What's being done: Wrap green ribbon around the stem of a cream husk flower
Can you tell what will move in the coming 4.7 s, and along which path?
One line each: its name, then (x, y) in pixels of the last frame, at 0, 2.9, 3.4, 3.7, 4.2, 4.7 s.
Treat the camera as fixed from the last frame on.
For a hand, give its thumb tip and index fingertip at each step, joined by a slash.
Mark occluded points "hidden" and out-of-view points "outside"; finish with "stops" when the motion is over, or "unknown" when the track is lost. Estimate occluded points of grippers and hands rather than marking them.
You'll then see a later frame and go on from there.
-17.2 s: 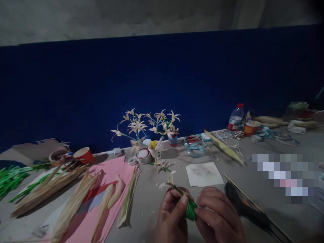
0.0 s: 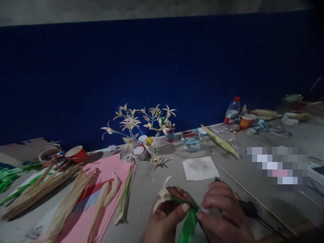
cream husk flower with green stem: (166, 196) hidden hidden hidden outside outside
green ribbon: (189, 225) hidden hidden hidden outside outside

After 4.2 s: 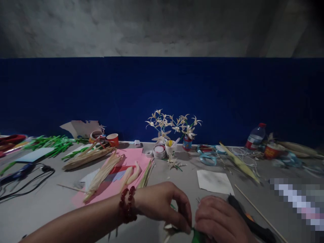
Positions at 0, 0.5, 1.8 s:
cream husk flower with green stem: (176, 234) (171, 242) (174, 232)
left hand: outside/(191, 230) (190, 238)/(188, 232) (190, 217)/(186, 215)
right hand: (199, 225)/(194, 230) (199, 227)/(192, 235) (190, 216)/(192, 223)

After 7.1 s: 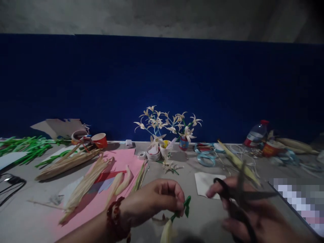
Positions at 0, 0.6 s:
cream husk flower with green stem: (169, 227) (175, 236)
green ribbon: (187, 206) (199, 233)
left hand: (186, 207)/(184, 202) (199, 224)/(192, 211)

